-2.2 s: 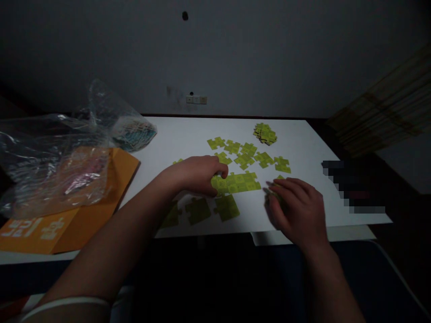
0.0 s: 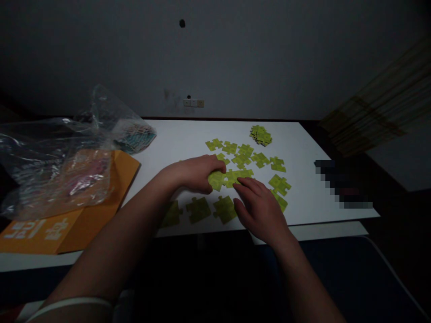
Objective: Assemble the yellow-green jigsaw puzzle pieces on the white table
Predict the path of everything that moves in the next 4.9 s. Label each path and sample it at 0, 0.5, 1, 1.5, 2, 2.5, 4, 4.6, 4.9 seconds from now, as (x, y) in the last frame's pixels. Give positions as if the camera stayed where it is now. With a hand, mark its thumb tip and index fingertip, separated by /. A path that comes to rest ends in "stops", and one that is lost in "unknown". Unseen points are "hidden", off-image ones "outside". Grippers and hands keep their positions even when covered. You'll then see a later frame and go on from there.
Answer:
yellow-green puzzle piece: (216, 180) (209, 178) (202, 146) (194, 145) (194, 150) stops
left hand: (208, 188)/(225, 175) (203, 186)/(212, 172) (205, 148)/(203, 143) (195, 143)/(188, 140) (193, 147)/(188, 147) (195, 147)/(191, 148) (197, 150)/(193, 150) stops
right hand: (237, 199)/(232, 187) (237, 199)/(231, 187) (238, 199)/(232, 188) (237, 201)/(231, 186) (238, 201)/(231, 186) (241, 201)/(235, 187) (239, 201)/(237, 193) stops

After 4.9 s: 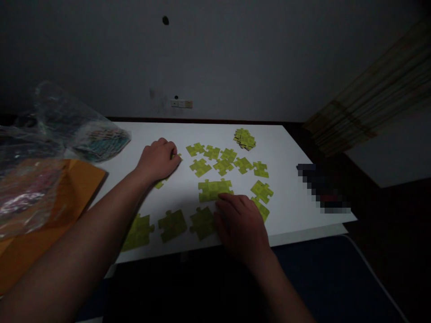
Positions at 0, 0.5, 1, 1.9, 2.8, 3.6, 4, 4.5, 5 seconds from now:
yellow-green puzzle piece: (137, 232) (137, 232) (137, 232) (137, 232) hidden (172, 229) (160, 254) (148, 238) (139, 234)
yellow-green puzzle piece: (172, 225) (172, 225) (172, 225) (172, 225) (172, 225) (175, 231) (163, 258) hidden hidden
yellow-green puzzle piece: (203, 223) (203, 223) (203, 223) (203, 223) (203, 223) (202, 225) (194, 230) hidden hidden
yellow-green puzzle piece: (261, 210) (261, 210) (261, 210) (255, 208) (258, 215) (205, 219) (195, 224) (152, 234) (142, 230)
left hand: (178, 156)/(175, 155) (179, 157)/(175, 157) (178, 155)/(174, 156) (164, 178)/(168, 168) (163, 251)/(156, 221) (167, 248)/(177, 230) (144, 273)/(163, 251) (144, 259)/(153, 236) (145, 249)/(143, 231)
right hand: (220, 214)/(214, 207) (217, 214)/(214, 206) (218, 212)/(216, 202) (260, 225)/(263, 213) (267, 229)/(268, 225) (211, 236)/(209, 226) (204, 248)/(197, 234) (154, 274)/(147, 249) (218, 239)/(210, 232)

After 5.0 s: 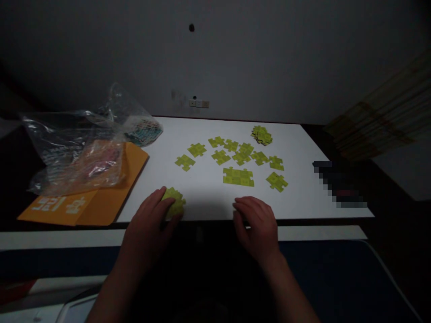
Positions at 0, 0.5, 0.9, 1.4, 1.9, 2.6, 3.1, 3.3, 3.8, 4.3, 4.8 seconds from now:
yellow-green puzzle piece: (172, 203) (168, 192) (181, 194) (212, 195) (178, 200) (177, 197) (177, 197) (178, 198) (200, 206) (197, 204) (158, 191)
yellow-green puzzle piece: hidden hidden hidden hidden (179, 202) (181, 197) (181, 196) (181, 196) (179, 189) stops
yellow-green puzzle piece: hidden hidden hidden hidden (209, 198) (205, 207) (205, 204) (205, 205) (213, 205) stops
yellow-green puzzle piece: (174, 201) (168, 191) (180, 193) (212, 196) (208, 195) (205, 206) (210, 206) (212, 207) (264, 202) (268, 207) (242, 207)
left hand: (177, 214)/(175, 201) (173, 202)/(169, 191) (183, 204)/(181, 189) (210, 206)/(211, 186) (175, 209)/(180, 186) (179, 206)/(179, 186) (181, 204)/(175, 186) (180, 204)/(174, 186) (208, 218)/(205, 199) (195, 211)/(194, 192) (162, 195)/(156, 183)
right hand: (237, 213)/(230, 207) (242, 209)/(235, 204) (239, 205)/(235, 195) (234, 205)/(233, 193) (214, 208)/(216, 192) (202, 214)/(204, 195) (208, 214)/(207, 195) (210, 215)/(209, 195) (256, 210)/(265, 190) (261, 214)/(267, 197) (238, 216)/(238, 208)

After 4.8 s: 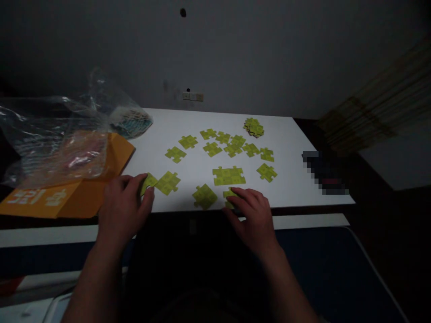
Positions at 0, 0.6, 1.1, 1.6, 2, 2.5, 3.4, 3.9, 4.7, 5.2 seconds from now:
yellow-green puzzle piece: (205, 196) (205, 196) (205, 196) (205, 196) (205, 196) (205, 196) (205, 196) (202, 194) (190, 198) (190, 198)
yellow-green puzzle piece: (232, 198) (224, 198) (224, 199) (224, 199) (224, 197) (224, 197) (224, 197) (224, 197) (225, 197) (219, 190)
left hand: (151, 188)/(146, 176) (160, 191)/(158, 178) (157, 190)/(152, 181) (152, 186)/(157, 178) (152, 186)/(158, 177) (154, 186)/(158, 179) (153, 186)/(154, 172) (203, 210)/(208, 204) (232, 203)/(223, 195) (218, 196)/(221, 178)
right hand: (228, 207)/(228, 199) (227, 209)/(227, 200) (230, 209)/(230, 202) (230, 210)/(230, 200) (229, 209)/(231, 196) (253, 182)/(249, 181) (247, 181)/(243, 181) (248, 180)/(244, 181) (238, 182)/(237, 180) (245, 178)/(243, 182)

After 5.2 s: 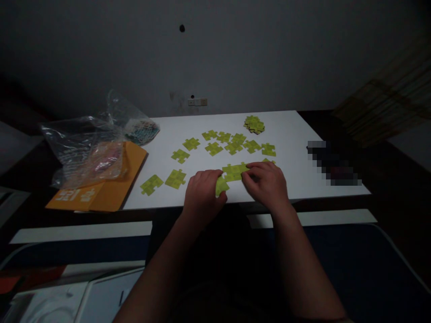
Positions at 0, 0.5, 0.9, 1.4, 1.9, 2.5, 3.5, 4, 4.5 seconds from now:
joined strip of yellow-green puzzle pieces: (236, 171) (238, 173) (237, 172) (237, 172) (237, 172) (237, 173) (237, 173) (232, 176) (209, 179)
yellow-green puzzle piece: (195, 195) (195, 195) (195, 195) (195, 195) (195, 195) (195, 195) (203, 198) (196, 192) (212, 187)
yellow-green puzzle piece: (221, 186) (219, 178) (218, 175) (219, 175) (219, 175) (217, 176) (217, 176) (212, 179) (193, 183)
left hand: (220, 191)/(222, 175) (214, 185)/(225, 173) (215, 182)/(225, 176) (219, 183)/(224, 180) (219, 182)/(225, 180) (238, 202)/(235, 184) (201, 208)/(206, 206) (191, 206)/(196, 200) (205, 203)/(212, 196)
right hand: (245, 173)/(244, 178) (246, 174)/(245, 179) (246, 173)/(245, 178) (246, 174)/(244, 178) (246, 173)/(244, 179) (254, 171)/(247, 171) (262, 173)/(255, 164) (240, 181)/(235, 180) (219, 191)/(211, 177)

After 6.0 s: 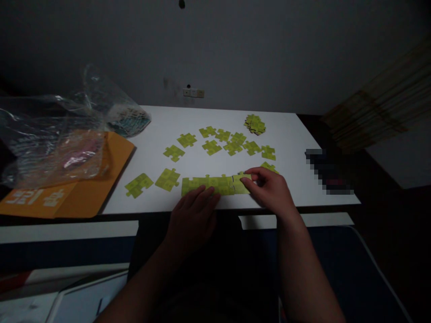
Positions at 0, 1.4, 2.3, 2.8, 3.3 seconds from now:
yellow-green puzzle piece: (168, 179) (168, 179) (165, 183) (189, 159) (155, 173)
left hand: (211, 210)/(219, 196) (211, 212)/(219, 197) (212, 218)/(217, 207) (211, 220)/(218, 202) (212, 222)/(216, 210)
right hand: (244, 178)/(245, 174) (251, 174)/(252, 174) (171, 187)/(152, 179) (186, 158)/(179, 152) (153, 169)/(148, 166)

